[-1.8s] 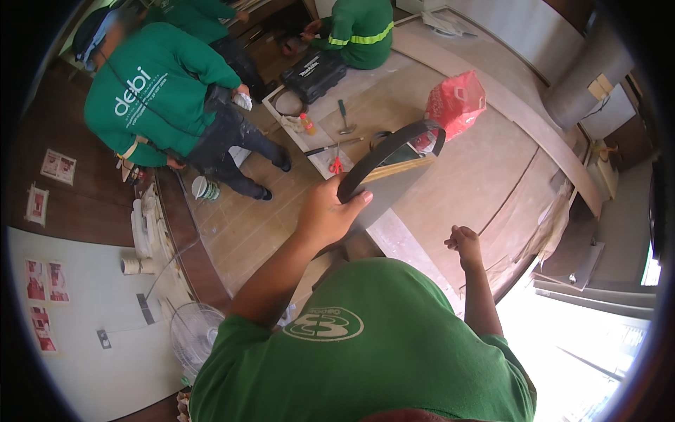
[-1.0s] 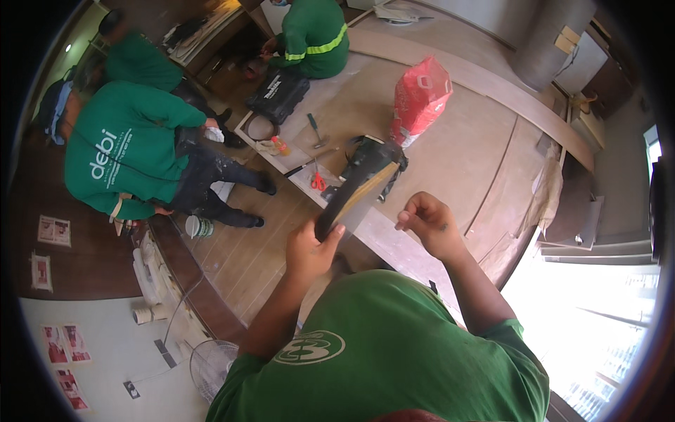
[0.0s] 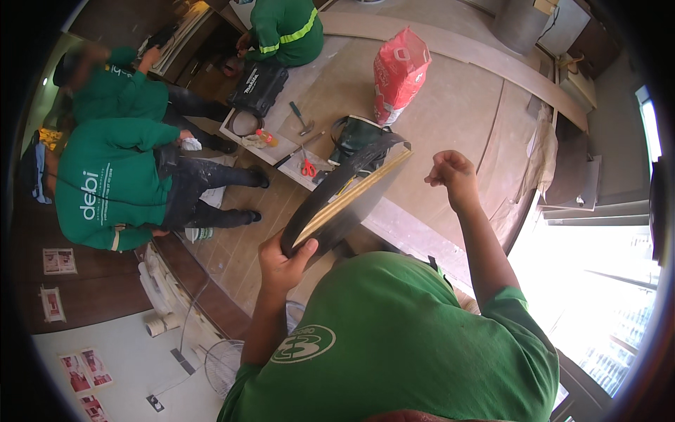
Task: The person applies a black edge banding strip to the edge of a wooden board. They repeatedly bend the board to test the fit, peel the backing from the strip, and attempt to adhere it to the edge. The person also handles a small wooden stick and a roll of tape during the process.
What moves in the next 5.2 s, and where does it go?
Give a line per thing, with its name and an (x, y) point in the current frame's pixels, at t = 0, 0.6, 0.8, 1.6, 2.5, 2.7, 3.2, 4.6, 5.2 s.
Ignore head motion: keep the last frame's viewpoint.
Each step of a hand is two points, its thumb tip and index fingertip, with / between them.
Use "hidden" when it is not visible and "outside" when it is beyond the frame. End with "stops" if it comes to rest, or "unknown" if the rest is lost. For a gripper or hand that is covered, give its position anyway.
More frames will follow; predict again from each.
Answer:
black laminated plywood board: (353, 209) (345, 198) (350, 180) (369, 163) (367, 192) (375, 206) (354, 212) (365, 227) (339, 216)
black edge banding strip: (335, 181) (300, 115) (273, 96) (288, 104) (287, 122) (283, 136) (271, 180) (311, 195) (267, 210)
left hand: (313, 241)/(306, 228) (242, 215)/(232, 188) (249, 170)/(221, 154) (274, 116)/(276, 122) (278, 142)/(284, 148) (274, 151)/(273, 151) (305, 289)/(306, 292) (318, 284)/(319, 293) (348, 289)/(344, 289)
right hand: (435, 163)/(435, 158) (427, 181)/(423, 159) (412, 175)/(417, 169) (413, 176)/(423, 170) (412, 206)/(422, 200) (412, 201)/(418, 194) (384, 198)/(393, 194) (401, 231)/(413, 225) (372, 188)/(376, 178)

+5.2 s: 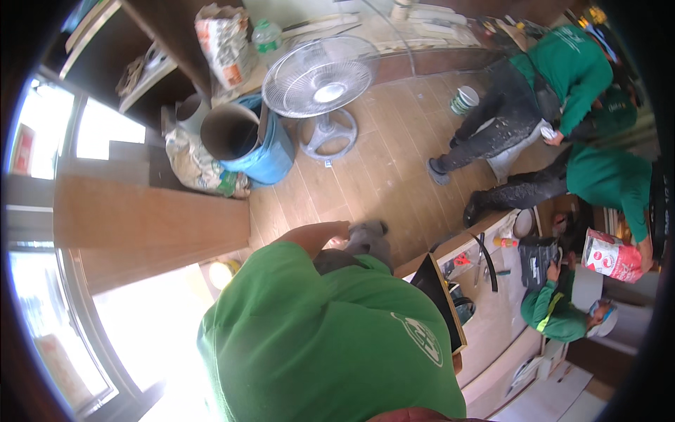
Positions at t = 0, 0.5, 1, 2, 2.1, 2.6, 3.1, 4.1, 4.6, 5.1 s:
black laminated plywood board: (439, 299) (441, 291) (430, 311) (405, 299) (404, 298) (390, 263) (401, 203) (389, 247) (381, 251) (370, 279)
black edge banding strip: (482, 245) (454, 206) (479, 248) (437, 242) (435, 244) (423, 189) (427, 171) (437, 205) (420, 207) (424, 260)
left hand: (352, 237)/(350, 228) (404, 227)/(402, 235) (392, 233)/(377, 233) (312, 203)/(315, 195) (314, 198)/(308, 192) (311, 194)/(314, 195) (275, 190)/(272, 195) (273, 183)/(272, 185) (391, 84)/(407, 72) (481, 3)/(478, 2)
right hand: (445, 342)/(449, 346) (450, 339)/(454, 342) (426, 352)/(427, 357) (397, 329)/(399, 335) (396, 327)/(398, 333) (386, 290)/(391, 300) (411, 249)/(422, 259) (373, 282)/(380, 295) (361, 282)/(368, 296) (327, 299)/(332, 311)

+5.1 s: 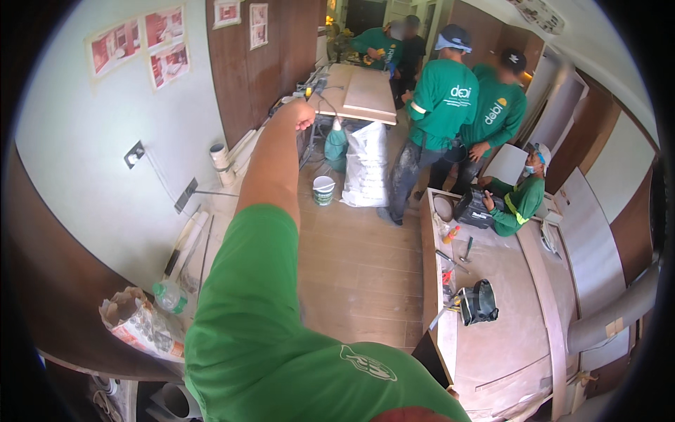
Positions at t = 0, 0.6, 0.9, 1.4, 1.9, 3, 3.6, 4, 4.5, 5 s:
black laminated plywood board: (432, 357) (435, 370) (436, 376) (437, 386) (441, 362) (533, 300) (526, 299) (526, 297) (529, 291) (540, 283)
black edge banding strip: (441, 311) (444, 327) (454, 333) (467, 347) (482, 320) (546, 250) (541, 254) (542, 250) (541, 245) (566, 234)
left hand: (310, 122)/(307, 122) (346, 125)/(342, 126) (356, 125)/(352, 126) (383, 258)/(379, 256) (413, 283)/(411, 285) (507, 259)/(503, 262) (509, 253)/(511, 254) (506, 252)/(510, 252) (513, 247)/(511, 249) (545, 246)/(543, 233)
right hand: (432, 392)/(441, 392) (435, 384)/(442, 386) (436, 390)/(444, 393) (422, 412)/(427, 418) (432, 380)/(430, 389) (538, 317)/(543, 324) (545, 308)/(552, 316) (546, 304)/(552, 312) (546, 306)/(550, 309) (566, 327)/(566, 323)

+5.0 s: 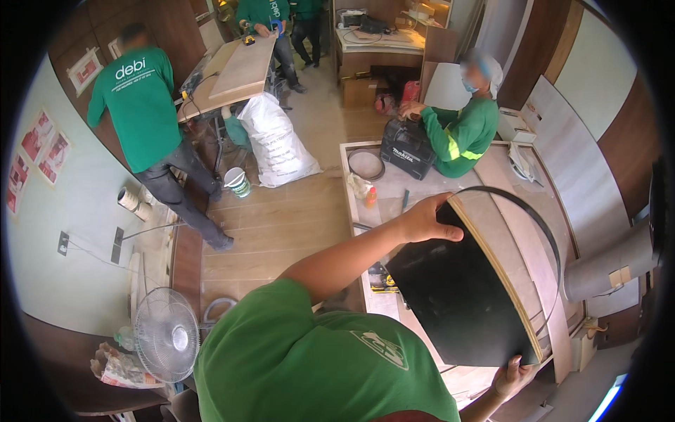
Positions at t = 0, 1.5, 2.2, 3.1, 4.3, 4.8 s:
black laminated plywood board: (464, 295) (440, 307) (433, 315) (458, 320) (468, 323) (467, 318)
black edge banding strip: (517, 200) (456, 290) (445, 301) (480, 294) (475, 294) (483, 291)
left hand: (462, 240)/(465, 205) (438, 301)/(433, 279) (442, 314)/(437, 296) (452, 307)/(449, 285) (461, 312)/(460, 292) (462, 308)/(462, 287)
right hand: (518, 359)/(526, 342) (510, 329)/(518, 319) (454, 317)/(456, 300) (500, 322)/(508, 305) (508, 322)/(504, 306) (519, 315)/(523, 296)

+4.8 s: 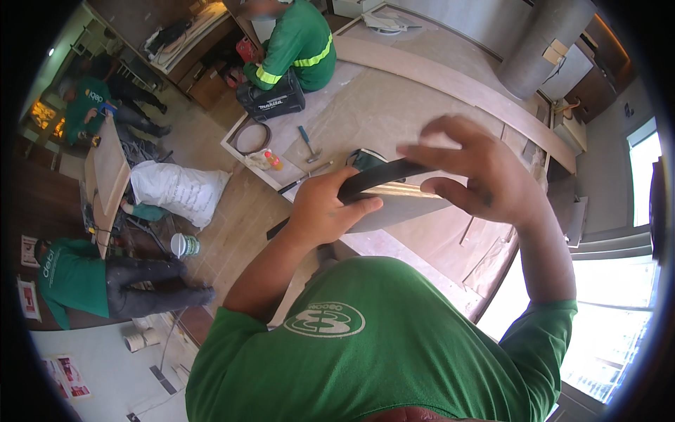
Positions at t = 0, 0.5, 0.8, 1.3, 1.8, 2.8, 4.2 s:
black laminated plywood board: (395, 207) (384, 196) (386, 181) (406, 183) (411, 183) (413, 185) (418, 175)
black edge banding strip: (378, 174) (372, 105) (375, 80) (352, 84) (368, 23) (413, 79) (379, 79)
left hand: (379, 203)/(364, 182) (327, 176)/(317, 162) (307, 154)/(297, 141) (317, 84)/(309, 62) (347, 53)/(336, 66) (375, 86)/(367, 87) (345, 198)/(344, 210)
right hand: (439, 169)/(420, 147) (461, 204)/(474, 195) (472, 187)/(473, 169) (463, 201)/(467, 183) (458, 204)/(465, 195) (449, 202)/(457, 199) (479, 199)/(484, 188)

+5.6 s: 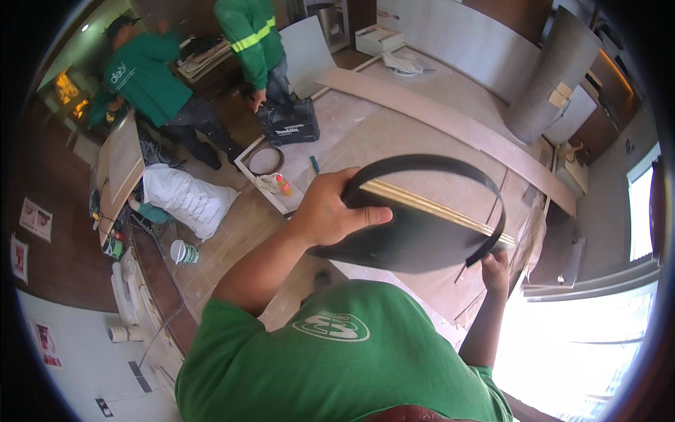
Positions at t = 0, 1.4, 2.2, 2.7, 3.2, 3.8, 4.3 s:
black laminated plywood board: (411, 232) (386, 233) (386, 217) (386, 243) (393, 271) (392, 256) (408, 217)
black edge banding strip: (417, 161) (397, 199) (386, 185) (401, 230) (403, 266) (433, 223) (518, 202)
left hand: (388, 216)/(378, 189) (372, 230)/(360, 216) (371, 223)/(365, 219) (380, 253)/(377, 239) (390, 280)/(394, 262) (363, 233)/(351, 196) (334, 236)/(333, 224)
right hand: (486, 254)/(488, 233) (441, 249)/(442, 244) (410, 250)/(410, 249) (410, 259)/(418, 239) (398, 278)/(402, 267) (426, 253)/(432, 245) (488, 224)/(483, 215)

